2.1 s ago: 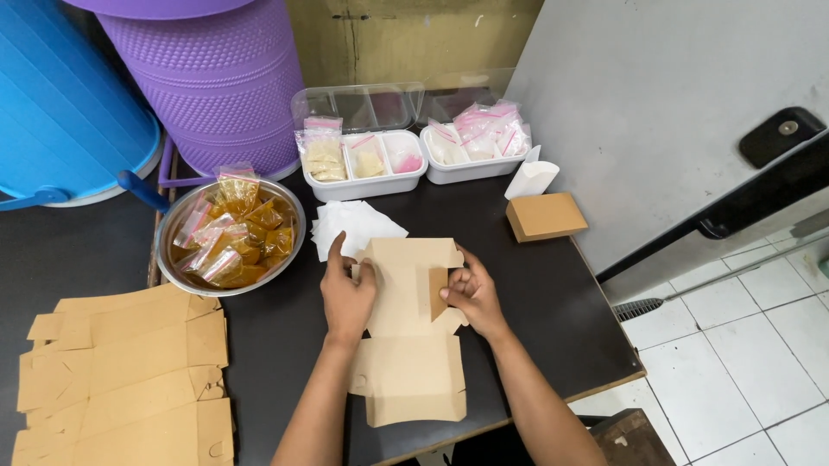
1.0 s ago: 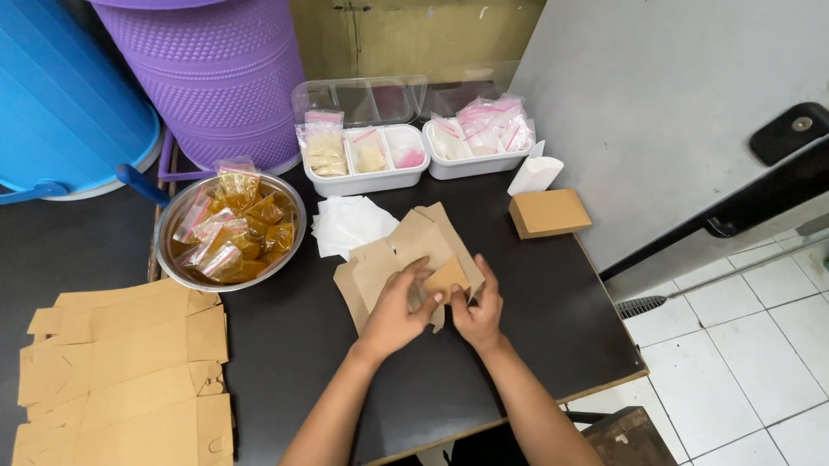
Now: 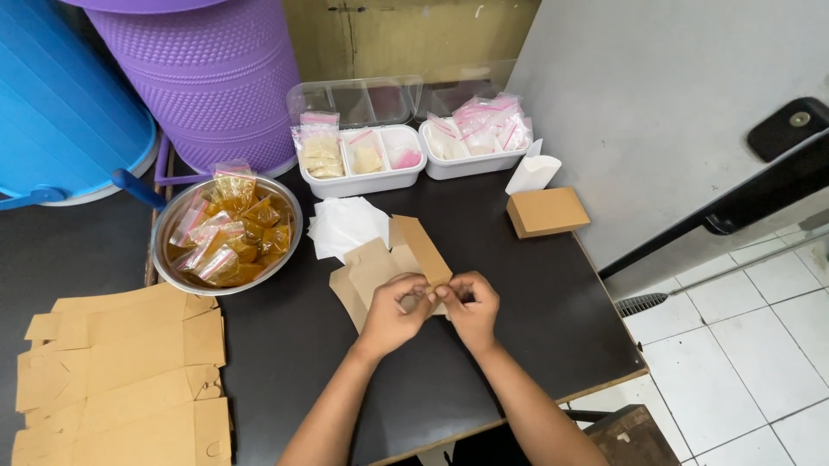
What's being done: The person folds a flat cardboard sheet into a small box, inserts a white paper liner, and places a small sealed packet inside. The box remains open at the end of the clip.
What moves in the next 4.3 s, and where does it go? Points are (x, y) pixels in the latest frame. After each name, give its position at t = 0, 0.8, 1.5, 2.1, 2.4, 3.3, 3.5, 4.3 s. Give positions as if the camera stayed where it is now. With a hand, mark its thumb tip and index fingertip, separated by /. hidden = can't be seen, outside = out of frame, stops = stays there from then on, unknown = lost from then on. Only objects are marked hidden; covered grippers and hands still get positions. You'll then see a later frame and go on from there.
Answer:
brown cardboard folding box: (391, 269) (400, 265) (403, 266) (402, 267) (398, 267) (393, 269) (393, 271) (411, 270)
left hand: (434, 296)/(436, 285) (435, 291)/(434, 273) (436, 293)/(438, 275) (437, 291)/(443, 273) (432, 289)/(436, 275) (432, 296)/(444, 285) (437, 301)/(449, 292) (417, 278)/(425, 271)
right hand: (437, 283)/(450, 283) (452, 278)/(463, 288) (458, 277)/(467, 287) (455, 278)/(465, 288) (462, 275)/(460, 285) (452, 284)/(458, 280) (454, 287)/(457, 285) (444, 297)/(452, 290)

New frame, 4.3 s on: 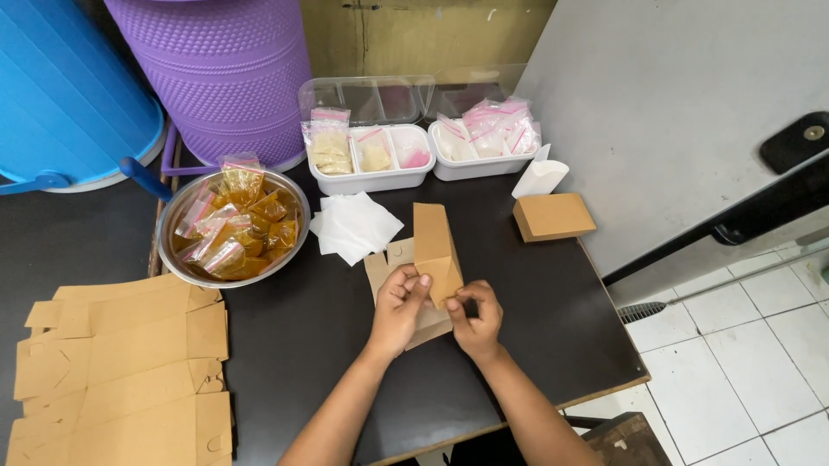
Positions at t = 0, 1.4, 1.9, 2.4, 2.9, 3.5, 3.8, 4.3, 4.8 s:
brown cardboard folding box: (420, 269) (416, 270) (419, 269) (417, 269) (419, 271) (431, 269) (447, 257) (424, 263) (404, 247)
left hand: (425, 277)/(433, 271) (443, 291)/(443, 285) (445, 291)/(448, 282) (446, 290)/(449, 293) (448, 294)/(447, 298) (455, 319)/(451, 328) (452, 309)/(456, 310) (424, 289)/(441, 278) (436, 279)/(438, 264)
right hand: (451, 298)/(460, 291) (456, 286)/(472, 283) (474, 280)/(478, 281) (458, 286)/(456, 312) (471, 284)/(460, 315) (511, 278)/(476, 263) (472, 312)/(490, 256) (434, 313)/(476, 260) (444, 301)/(448, 283)

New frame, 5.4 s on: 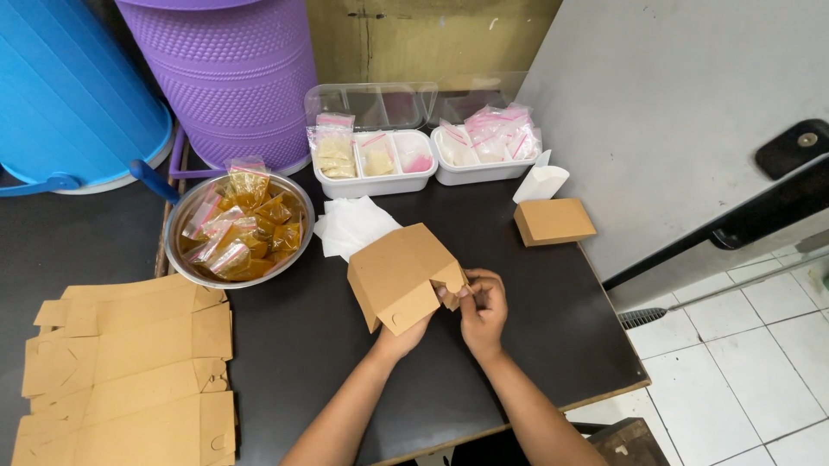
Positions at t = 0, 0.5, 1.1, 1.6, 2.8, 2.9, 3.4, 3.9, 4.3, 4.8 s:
brown cardboard folding box: (403, 273) (401, 272) (400, 271) (413, 261) (414, 263) (414, 263) (420, 260) (419, 255) (423, 250) (429, 263)
left hand: (443, 289)/(434, 277) (450, 291)/(432, 274) (455, 290)/(429, 270) (447, 292)/(447, 294) (443, 303)/(427, 264) (443, 301)/(429, 262) (443, 297)/(449, 276) (427, 289)/(439, 270) (437, 296)/(441, 284) (416, 275)/(418, 269)
right hand: (462, 285)/(470, 293) (465, 287)/(469, 289) (456, 286)/(466, 290) (456, 286)/(458, 290) (466, 283)/(472, 270) (464, 284)/(472, 272) (458, 288)/(462, 286) (468, 300)/(468, 261) (451, 287)/(449, 274) (461, 287)/(464, 276)

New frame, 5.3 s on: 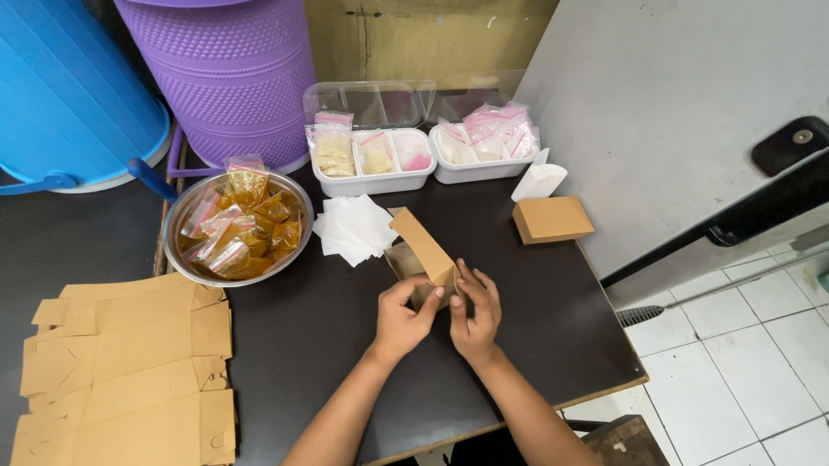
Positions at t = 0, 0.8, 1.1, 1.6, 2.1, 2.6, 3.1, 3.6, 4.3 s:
brown cardboard folding box: (422, 256) (421, 257) (420, 255) (414, 259) (410, 260) (399, 278) (399, 279) (403, 255) (423, 249)
left hand: (440, 289)/(438, 283) (450, 292)/(453, 286) (445, 291)/(447, 283) (445, 294)/(446, 289) (439, 289)/(442, 280) (432, 298)/(445, 273) (440, 296)/(446, 273) (439, 289)/(445, 289) (433, 312)/(447, 284)
right hand: (454, 295)/(455, 280) (462, 285)/(459, 284) (449, 287)/(452, 284) (453, 284)/(459, 287) (447, 291)/(456, 279) (444, 298)/(456, 275) (441, 304)/(452, 280) (446, 305)/(471, 281) (449, 289)/(469, 266)

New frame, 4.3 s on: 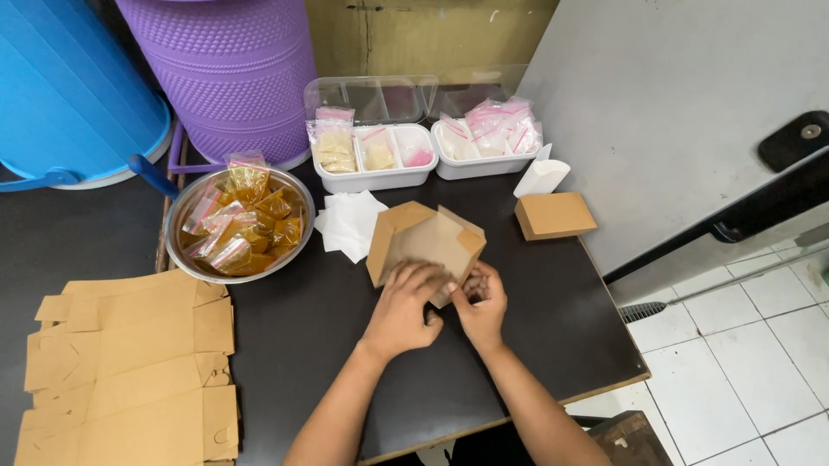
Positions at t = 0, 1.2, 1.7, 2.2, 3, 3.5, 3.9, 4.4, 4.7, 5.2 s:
brown cardboard folding box: (425, 246) (426, 235) (403, 251) (399, 254) (404, 250) (405, 252) (404, 251) (396, 250) (397, 250) (404, 252)
left hand: (435, 308)/(449, 280) (445, 295)/(460, 271) (442, 286)/(444, 273) (446, 279)/(450, 268) (445, 284)/(444, 264) (445, 285)/(446, 264) (448, 283)/(450, 269) (441, 280)/(438, 273) (443, 281)/(441, 274) (445, 288)/(444, 279)
right hand: (451, 285)/(471, 263) (461, 285)/(466, 280) (446, 288)/(446, 287) (454, 282)/(453, 278) (455, 279)/(456, 276) (459, 279)/(458, 277) (454, 280)/(456, 276) stops

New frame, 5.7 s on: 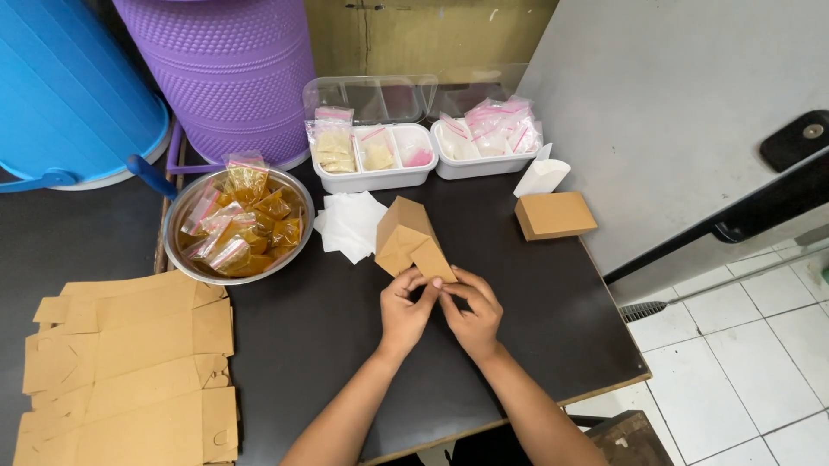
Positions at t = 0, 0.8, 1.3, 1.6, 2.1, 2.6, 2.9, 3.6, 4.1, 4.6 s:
brown cardboard folding box: (411, 241) (449, 248) (463, 293) (458, 314) (454, 314) (454, 314) (454, 314) (456, 302) (458, 279) (450, 277)
white paper liner: hidden hidden hidden (358, 225) (358, 225) (360, 225) (414, 252) (460, 312) (461, 300) (448, 306)
left hand: (441, 280)/(441, 268) (426, 287)/(437, 283) (440, 304)/(417, 246) (438, 310)/(428, 257) (421, 295)/(418, 271) (351, 250)/(346, 232) (401, 258)/(377, 220) (425, 273)/(404, 257) (413, 271)/(401, 250) (414, 272)/(412, 247)
right hand: (441, 287)/(443, 286) (481, 272)/(503, 259) (501, 254)/(501, 238) (468, 263)/(477, 262) (374, 253)/(373, 240) (386, 233)/(384, 233) (440, 232)/(434, 232) (475, 316)/(472, 285) (469, 304)/(476, 273) (466, 308)/(470, 272)

